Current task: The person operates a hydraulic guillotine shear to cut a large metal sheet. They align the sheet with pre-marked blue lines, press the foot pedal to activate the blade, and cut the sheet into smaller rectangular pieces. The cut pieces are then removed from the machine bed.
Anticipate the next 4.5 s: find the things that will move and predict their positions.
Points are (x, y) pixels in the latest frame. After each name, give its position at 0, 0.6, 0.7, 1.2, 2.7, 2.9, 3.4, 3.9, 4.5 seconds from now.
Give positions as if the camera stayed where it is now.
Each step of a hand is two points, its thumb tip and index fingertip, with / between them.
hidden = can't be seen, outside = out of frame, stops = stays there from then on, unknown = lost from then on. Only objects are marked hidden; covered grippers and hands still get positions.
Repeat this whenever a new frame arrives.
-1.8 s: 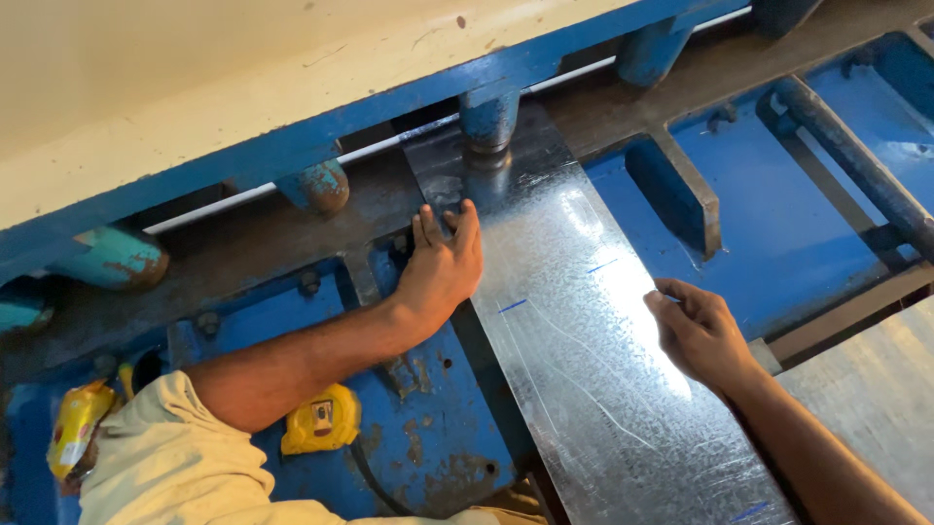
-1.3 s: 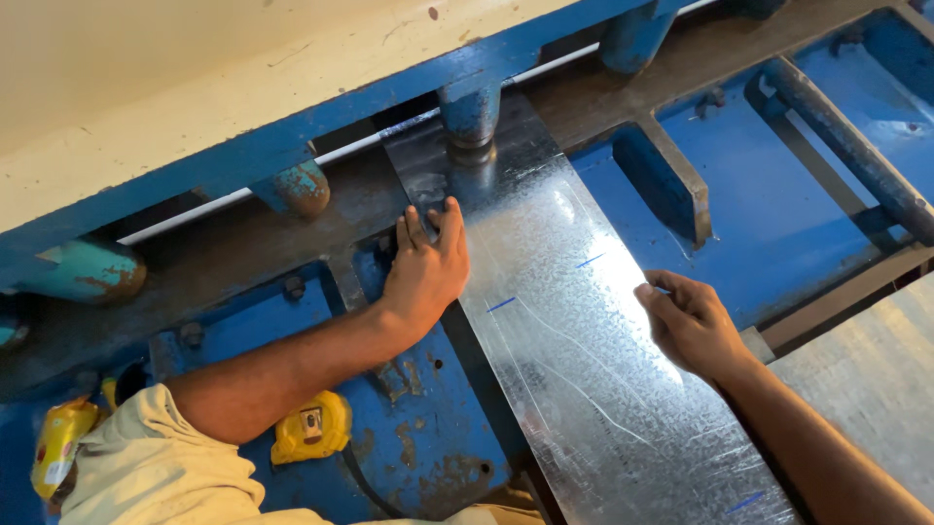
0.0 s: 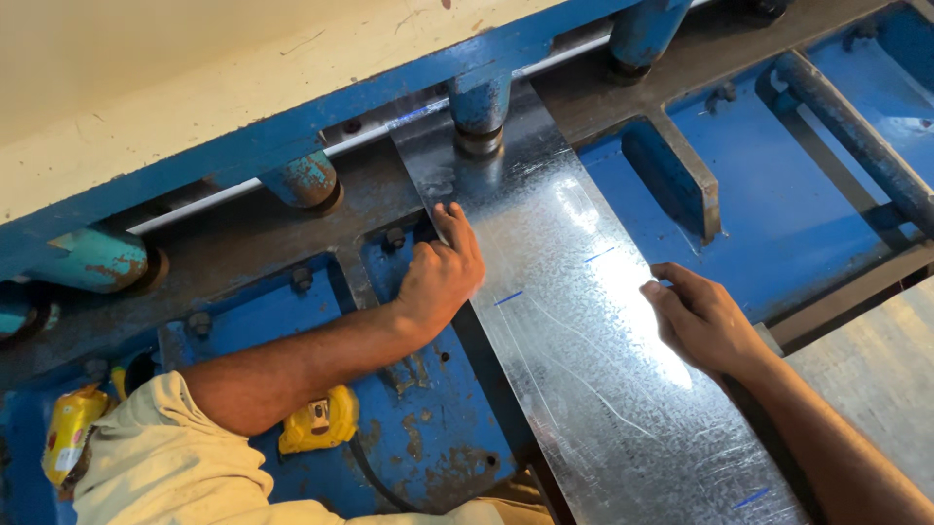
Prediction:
left hand: (442, 237)/(449, 203) (438, 237)/(447, 204) (439, 241)/(448, 204) (462, 254)/(476, 215) (447, 222)/(446, 176) stops
right hand: (646, 287)/(642, 288) (652, 287)/(663, 324) (651, 278)/(660, 315) (559, 118)/(588, 145) (664, 303)/(665, 282) (663, 301)/(663, 282) (660, 300)/(660, 280) (659, 300)/(652, 279) (654, 304)/(647, 291)

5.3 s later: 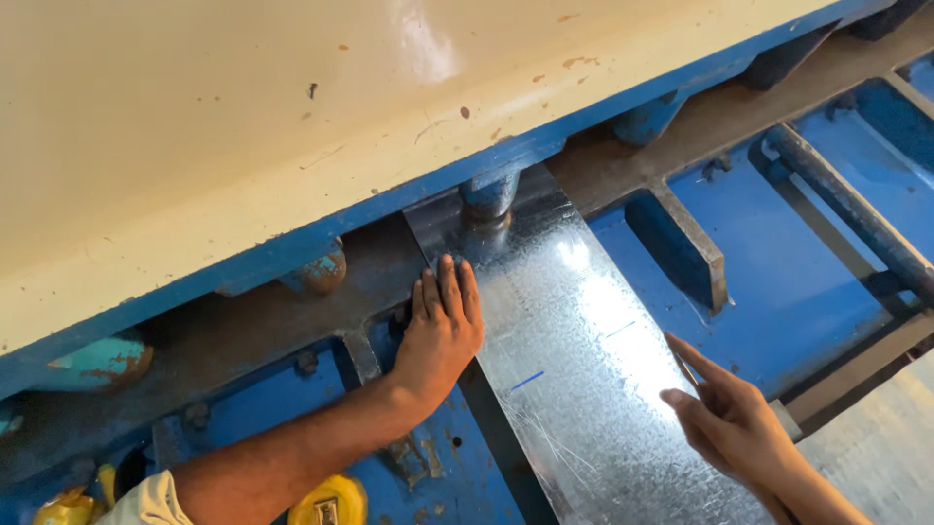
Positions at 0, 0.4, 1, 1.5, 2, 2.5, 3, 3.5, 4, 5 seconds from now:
galvanized metal sheet with blue marks: (578, 354) (574, 359) (582, 367) (595, 396) (591, 396) (585, 383) (589, 386) (583, 381) (572, 390) (584, 388)
left hand: (456, 304)/(460, 264) (456, 301)/(459, 263) (454, 294)/(459, 261) (444, 314)/(444, 284) (447, 336)/(448, 306) (447, 337)/(449, 306) (444, 336)/(449, 308) (443, 338)/(447, 303) (451, 324)/(457, 290) (444, 306)/(439, 269)
right hand: (663, 394)/(669, 338) (657, 389)/(667, 343) (659, 390)/(663, 340) (653, 391)/(655, 337) (656, 393)/(657, 340) (658, 393)/(660, 342) (661, 393)/(658, 341) (647, 389)/(662, 369) (550, 206)/(605, 168) (648, 371)/(645, 318)

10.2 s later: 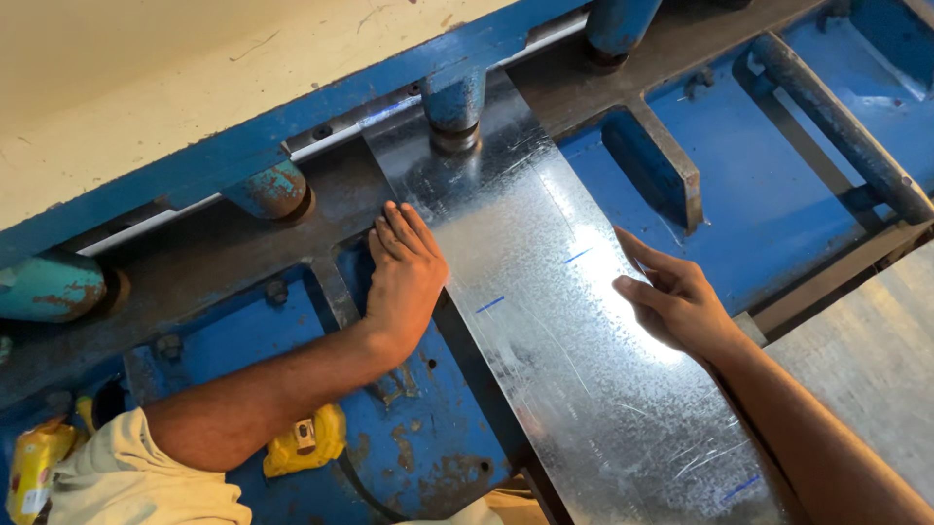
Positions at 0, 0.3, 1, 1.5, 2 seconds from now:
left hand: (403, 241)/(400, 204) (405, 245)/(401, 206) (425, 253)/(419, 218) (413, 234)/(407, 191) (414, 229)/(405, 188)
right hand: (621, 283)/(618, 232) (616, 301)/(626, 251) (597, 215)/(609, 173) (597, 248)/(607, 221) (608, 276)/(607, 231)

